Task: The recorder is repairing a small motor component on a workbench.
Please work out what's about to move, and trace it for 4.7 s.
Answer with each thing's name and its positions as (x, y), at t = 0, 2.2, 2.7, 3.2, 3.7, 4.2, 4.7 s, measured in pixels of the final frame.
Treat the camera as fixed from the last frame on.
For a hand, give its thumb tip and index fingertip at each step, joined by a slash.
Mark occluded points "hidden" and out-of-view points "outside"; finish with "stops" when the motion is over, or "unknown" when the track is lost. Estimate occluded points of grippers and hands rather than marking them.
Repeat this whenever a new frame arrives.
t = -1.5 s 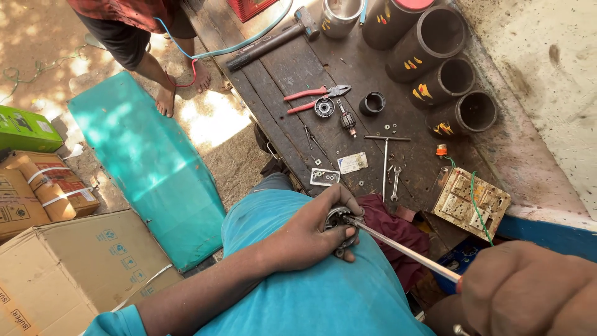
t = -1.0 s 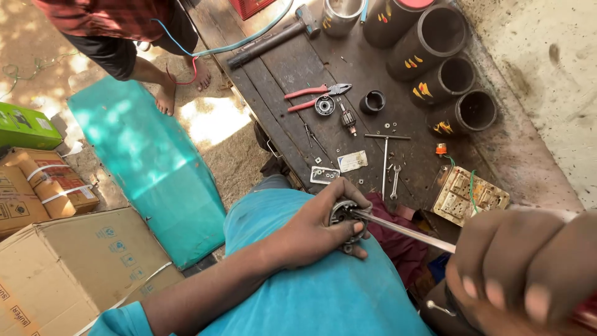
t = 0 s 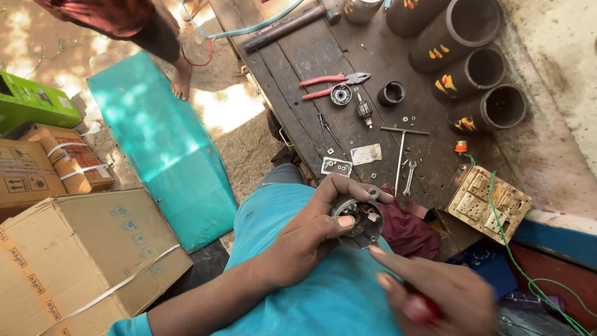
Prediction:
long red-handled screwdriver: (413, 297) hidden hidden (464, 275) (426, 234) (418, 221) (428, 220)
left hand: (349, 221)/(364, 198) (355, 230)/(366, 187) (354, 232)/(370, 186) (355, 232)/(375, 188) (353, 230)/(376, 189) (353, 230)/(372, 190) (353, 227)/(371, 189)

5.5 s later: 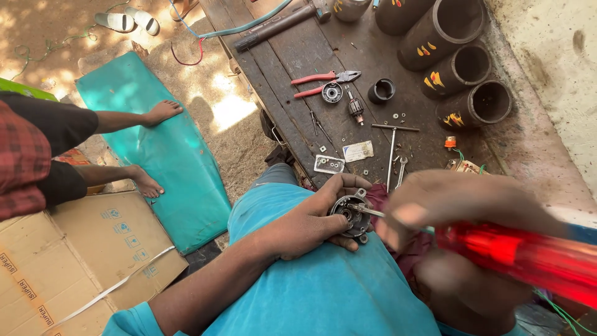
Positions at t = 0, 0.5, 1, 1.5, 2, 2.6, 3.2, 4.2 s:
long red-handled screwdriver: (466, 239) (510, 191) (381, 173) (368, 177) (363, 178) (362, 182) (502, 191) (493, 204)
right hand: (436, 275)/(418, 213) (420, 192)/(407, 194) (357, 213)/(366, 197) (355, 212)/(363, 194) (353, 212)/(362, 194) (354, 212)/(362, 194) (479, 222)/(450, 213) (426, 198)/(414, 200)

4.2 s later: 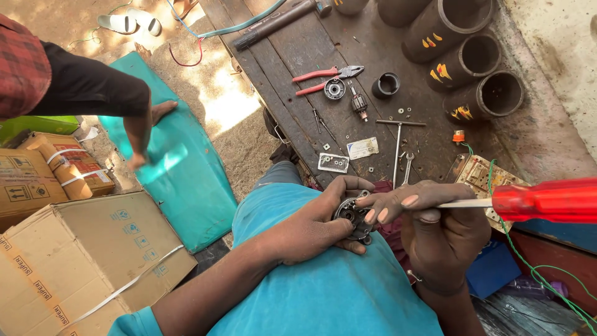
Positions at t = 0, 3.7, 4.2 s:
round metal motor end housing: (354, 218) (334, 237) (351, 234)
long red-handled screwdriver: (494, 203) hidden (398, 281)
left hand: (355, 225)/(372, 189) (344, 190)/(372, 207) (347, 192)/(376, 210)

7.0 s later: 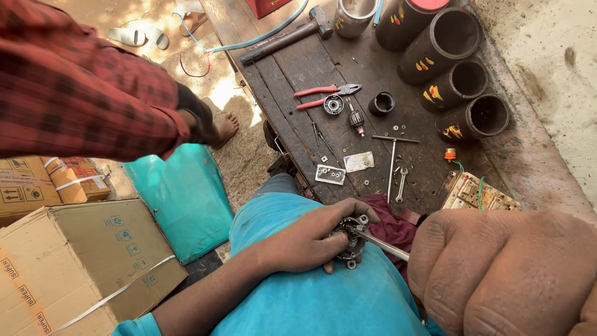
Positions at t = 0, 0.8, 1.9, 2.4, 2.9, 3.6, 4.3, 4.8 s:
round metal motor end housing: (351, 240) (350, 240) (351, 245) (351, 245) (350, 244) (351, 239) (346, 215) (360, 215)
long red-handled screwdriver: (403, 255) (406, 262) hidden hidden (417, 238) (425, 233) (487, 235) (382, 210)
left hand: (341, 243)/(376, 218) (341, 240)/(377, 218) (344, 243)/(373, 224) (344, 244)/(373, 227) (343, 246)/(371, 224) (344, 239)/(368, 218) (345, 213)/(365, 183) (330, 182)/(372, 174)
right hand: outside outside/(559, 327) unknown

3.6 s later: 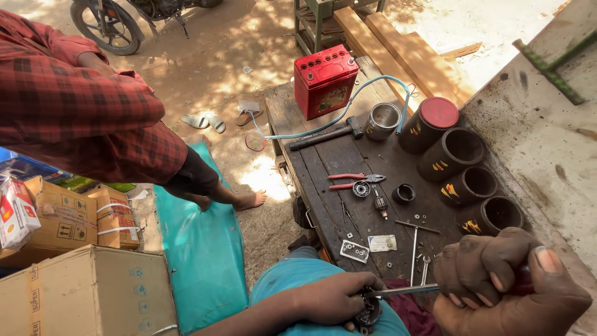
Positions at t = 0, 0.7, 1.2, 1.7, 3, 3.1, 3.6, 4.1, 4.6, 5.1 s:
round metal motor end housing: (367, 309) (365, 278) (380, 271) (384, 265) (393, 265) (392, 266) (394, 267) (381, 263) (366, 260) (358, 260)
long red-handled screwdriver: (434, 287) (498, 324) (395, 302) hidden hidden hidden hidden hidden hidden hidden
left hand: (361, 307)/(384, 291) (365, 276)/(383, 252) (358, 238)/(390, 241) (373, 240)/(400, 238) (397, 303)/(396, 247) (399, 303)/(398, 247) (399, 300)/(409, 243) (386, 256)/(396, 249) (367, 229)/(384, 252) (355, 218)/(374, 262)
right hand: (545, 251)/(512, 290) (500, 293)/(500, 300) (387, 295)/(393, 296) (401, 291)/(405, 290) (399, 276)/(408, 261) (400, 278)/(409, 261) (403, 285)/(411, 272) (395, 281)/(409, 265) (380, 272)/(381, 258) (368, 262)/(372, 255)

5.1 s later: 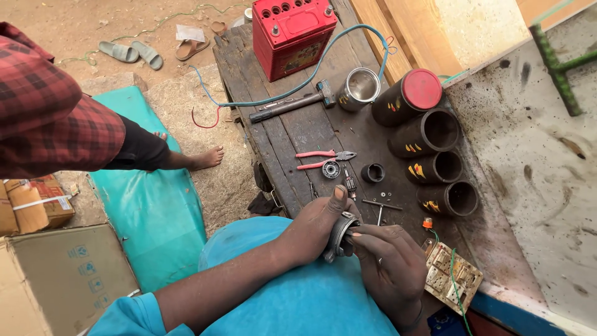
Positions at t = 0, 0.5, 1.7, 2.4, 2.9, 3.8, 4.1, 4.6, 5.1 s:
round metal motor end housing: (340, 236) (336, 234) (335, 225) (331, 219) (332, 218) (344, 231) (346, 231) (349, 228) (337, 225)
left hand: (339, 190)/(355, 232) (336, 188)/(349, 228) (334, 176)/(347, 222) (327, 172)/(348, 213) (329, 172)/(350, 211) (348, 186)/(359, 223) (351, 190)/(356, 223) (356, 193)/(356, 214) (341, 182)/(347, 221)
right hand: (353, 239)/(359, 233) (344, 239)/(347, 227) (354, 235)/(345, 222) (344, 225)/(345, 217) (353, 224)/(346, 215) (356, 245)/(355, 230) (355, 240)/(357, 226) (355, 234)/(362, 229) (355, 233)/(354, 219)

